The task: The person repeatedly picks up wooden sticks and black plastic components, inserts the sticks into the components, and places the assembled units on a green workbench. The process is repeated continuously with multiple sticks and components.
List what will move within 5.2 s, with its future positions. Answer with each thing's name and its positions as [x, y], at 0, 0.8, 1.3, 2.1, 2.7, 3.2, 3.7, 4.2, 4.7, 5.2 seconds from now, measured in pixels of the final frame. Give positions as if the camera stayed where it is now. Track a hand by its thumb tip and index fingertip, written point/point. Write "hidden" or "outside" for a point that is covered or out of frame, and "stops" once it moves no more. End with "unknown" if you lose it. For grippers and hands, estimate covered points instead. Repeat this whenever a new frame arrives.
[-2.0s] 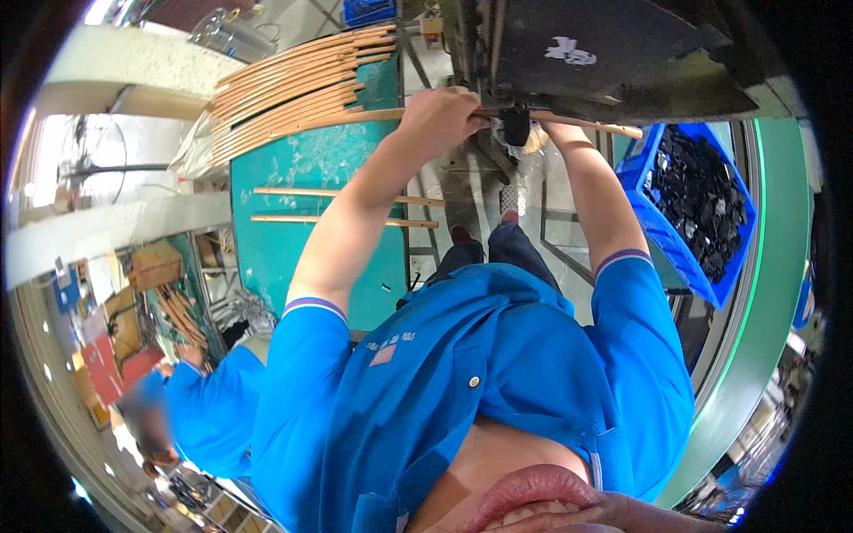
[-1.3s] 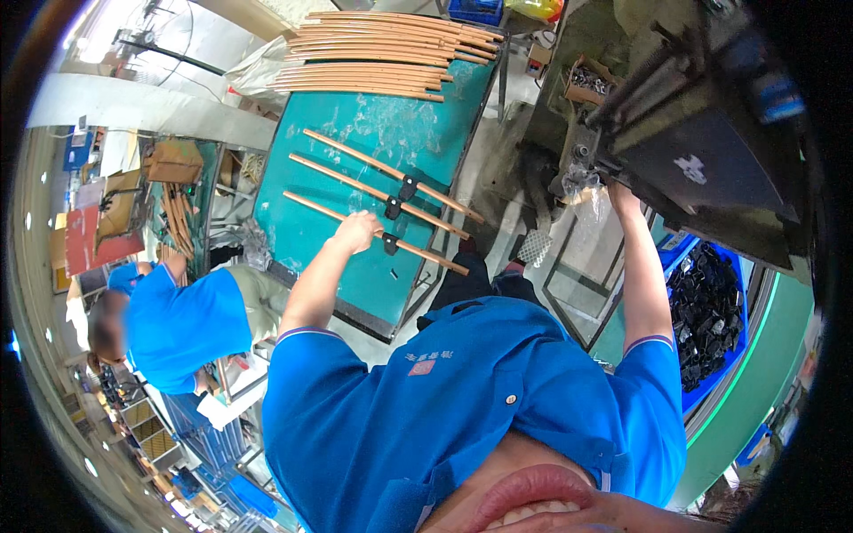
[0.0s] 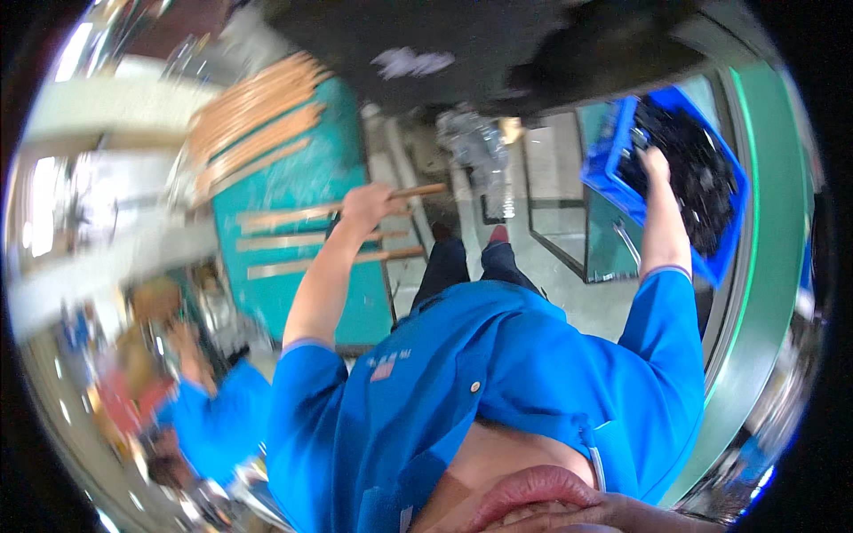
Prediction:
curved wooden stick: [343, 208] [389, 223] [395, 212] [403, 181] [417, 175] [402, 129] [410, 122] [362, 226] [333, 267] [333, 267]
black plastic fitting: hidden [573, 159] [541, 188] [569, 153] [460, 159] [449, 123] [453, 125] [381, 231] [342, 262] [342, 262]
curved wooden stick: hidden [244, 186] [244, 186] [244, 186] [244, 186] [244, 186] [244, 186] [244, 186] [244, 186] [276, 190]
left hand: [404, 203]/[387, 201] [431, 215]/[414, 208] [418, 210]/[396, 206] [417, 182]/[412, 162] [438, 171]/[433, 154] [431, 126]/[423, 118] [413, 133]/[397, 124] [360, 226]/[357, 228] [286, 195]/[286, 184] [315, 182]/[315, 174]
right hand: [634, 147]/[645, 152] [578, 143]/[557, 145] [535, 175]/[533, 172] [584, 150]/[567, 128] [458, 167]/[461, 186] [444, 122]/[442, 137] [469, 81]/[480, 60] [482, 85]/[479, 75] [465, 112]/[467, 124] [624, 134]/[627, 129]

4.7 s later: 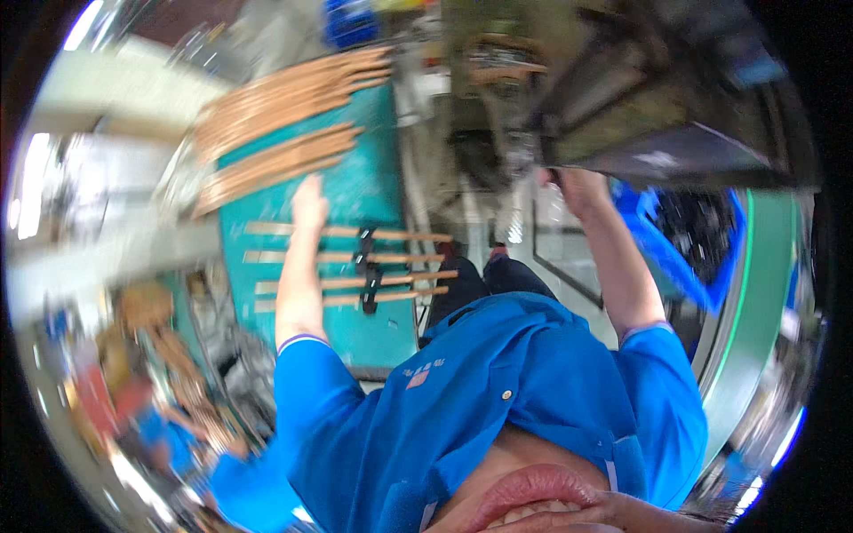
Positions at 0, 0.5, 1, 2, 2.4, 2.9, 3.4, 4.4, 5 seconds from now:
curved wooden stick: [267, 181] [314, 191] [414, 215] [427, 229] [429, 239] [464, 217] [510, 222] [473, 153] [472, 154]
black plastic fitting: hidden hidden [645, 186] [585, 228] [578, 244] [617, 225] [547, 215] [525, 158] [527, 160]
left hand: [319, 197]/[320, 185] [357, 188]/[359, 180] [426, 213]/[434, 201] [472, 233]/[446, 220] [478, 244]/[445, 234] [497, 221]/[489, 204] [532, 221]/[528, 206] [508, 156]/[499, 142] [497, 162]/[488, 147]
right hand: [543, 152]/[541, 163] [657, 188]/[660, 183] [638, 187]/[641, 176] [593, 202]/[587, 202] [578, 227]/[577, 228] [624, 198]/[617, 201] [545, 227]/[537, 234] [525, 157]/[512, 173] [526, 118]/[535, 97]

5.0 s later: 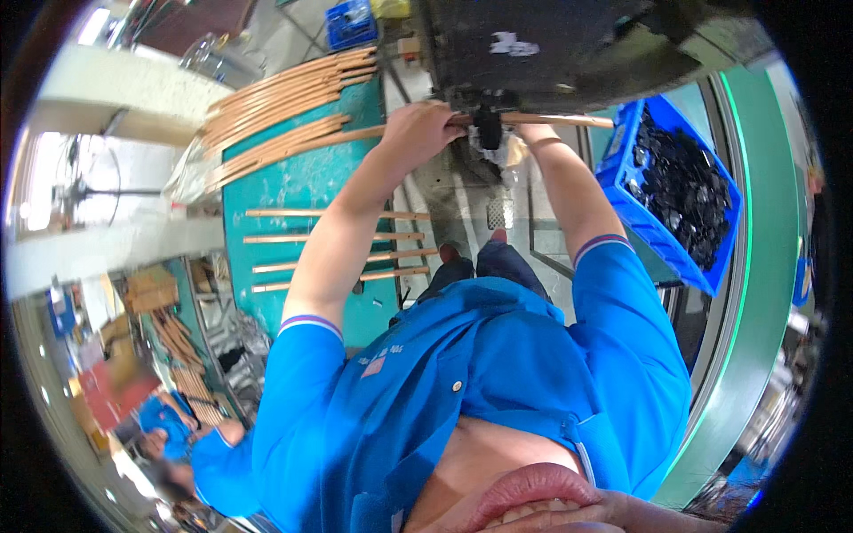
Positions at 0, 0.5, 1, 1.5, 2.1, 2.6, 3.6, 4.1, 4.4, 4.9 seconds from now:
curved wooden stick: [433, 123] [350, 237] [342, 249] stops
black plastic fitting: [488, 127] [372, 244] [357, 246] stops
curved wooden stick: [273, 157] [273, 157] [273, 157] [311, 179] [420, 198] [440, 175] [433, 161] [449, 147] [445, 121] [441, 119]
black plastic fitting: hidden hidden hidden hidden [631, 155] [585, 189] [567, 161] [489, 149] [487, 117] [488, 125]
left hand: [459, 130]/[452, 118] [356, 245]/[358, 238] [317, 143]/[320, 142] [335, 181]/[329, 177] [451, 208]/[438, 197] [440, 177]/[421, 175] [454, 168]/[449, 152] [465, 152]/[462, 138] [466, 126]/[459, 115] [451, 134]/[438, 125]
right hand: [497, 96]/[506, 77] [514, 104]/[518, 83] [499, 119]/[501, 116] [660, 158]/[662, 158] [628, 146]/[644, 147] [595, 167]/[581, 167] [567, 159]/[552, 163] [485, 155]/[488, 172] [487, 127]/[483, 146] [528, 116]/[534, 113]

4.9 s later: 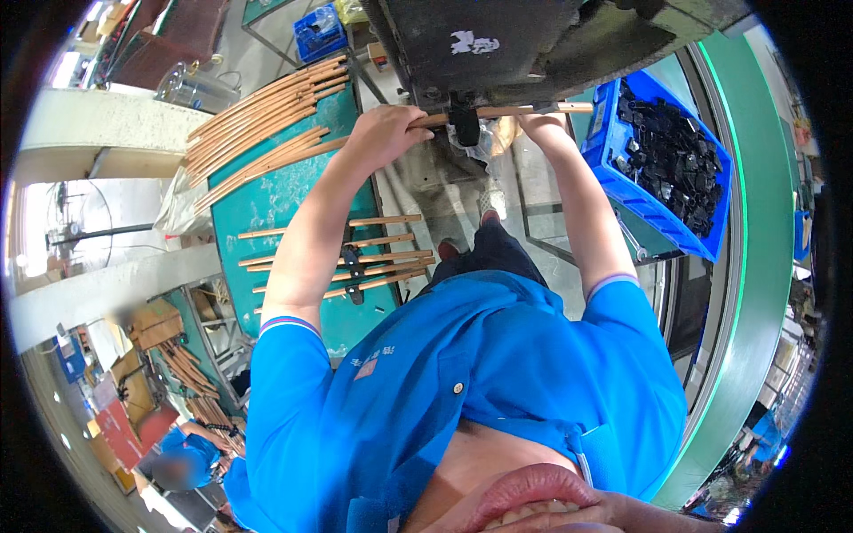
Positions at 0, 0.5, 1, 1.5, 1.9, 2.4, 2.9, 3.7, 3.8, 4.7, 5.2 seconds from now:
curved wooden stick: [416, 123] [386, 163] [324, 250] stops
black plastic fitting: [464, 121] [425, 164] [335, 250] stops
curved wooden stick: [257, 171] [257, 171] [257, 171] [255, 173] [274, 188] [348, 195] [374, 201] [389, 193] [389, 192] [408, 225] [441, 236]
black plastic fitting: hidden hidden hidden hidden hidden hidden [625, 151] [602, 141] [597, 150] [585, 141] [601, 140]
left hand: [428, 136]/[414, 128] [387, 167]/[387, 156] [310, 230]/[314, 219] [299, 156]/[296, 150] [322, 169]/[321, 166] [357, 197]/[362, 191] [388, 204]/[385, 190] [429, 189]/[426, 169] [434, 187]/[430, 170] [447, 212]/[437, 203] [494, 213]/[486, 204]
right hand: [505, 105]/[511, 101] [481, 88]/[475, 69] [500, 98]/[498, 83] [517, 119]/[517, 111] [498, 119]/[500, 118] [623, 170]/[627, 162] [632, 173]/[635, 169] [612, 144]/[610, 129] [605, 154]/[604, 141] [593, 135]/[580, 127] [625, 122]/[599, 122]

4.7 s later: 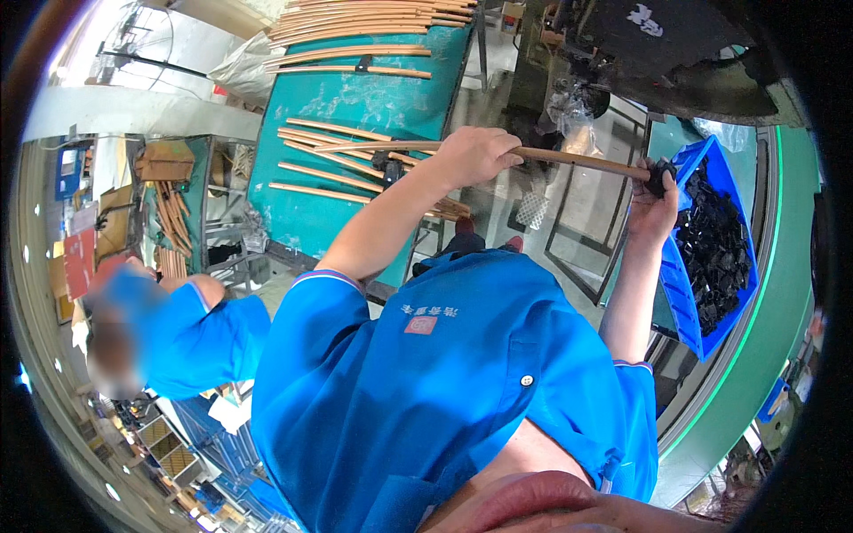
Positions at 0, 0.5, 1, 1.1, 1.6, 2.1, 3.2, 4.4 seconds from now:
curved wooden stick: [486, 149] [513, 173] [571, 153] [571, 155] [534, 148] [513, 142] [477, 132] [529, 118]
black plastic fitting: [660, 177] [673, 183] [712, 197] [710, 201] [698, 195] [693, 186] [633, 192] [641, 196]
left hand: [519, 163]/[513, 152] [561, 186]/[555, 176] [537, 156]/[528, 140] [535, 157]/[528, 141] [556, 164]/[558, 146] [540, 160]/[536, 143] [502, 155]/[496, 138] [532, 237]/[536, 230]
right hand: [668, 176]/[661, 164] [700, 181]/[678, 168] [735, 203]/[720, 189] [731, 205]/[717, 192] [715, 192]/[703, 187] [707, 179]/[696, 176] [644, 188]/[637, 170] [654, 183]/[642, 178]

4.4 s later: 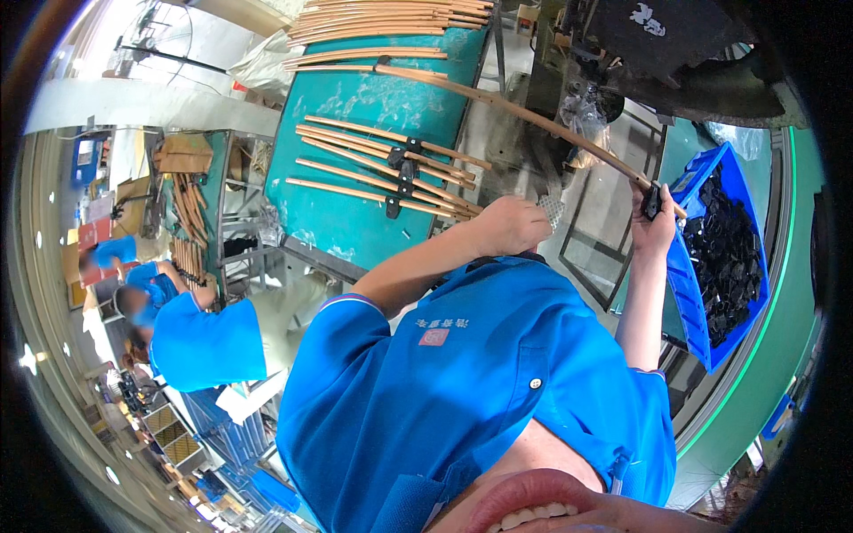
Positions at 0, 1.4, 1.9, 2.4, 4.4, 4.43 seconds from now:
curved wooden stick: [540, 121] [543, 162] [543, 165] [553, 167] [531, 132] [530, 132]
black plastic fitting: [652, 201] [630, 211] [628, 210] [631, 211] [650, 205] [649, 204]
left hand: [540, 240]/[544, 233] [530, 511]/[577, 417] [605, 312]/[593, 304] [511, 229]/[503, 232] [508, 131]/[513, 121] [516, 135]/[520, 124]
right hand: [665, 188]/[653, 183] [643, 196]/[642, 191] [639, 198]/[635, 195] [642, 196]/[629, 197] [662, 188]/[643, 186] [661, 187]/[642, 185]

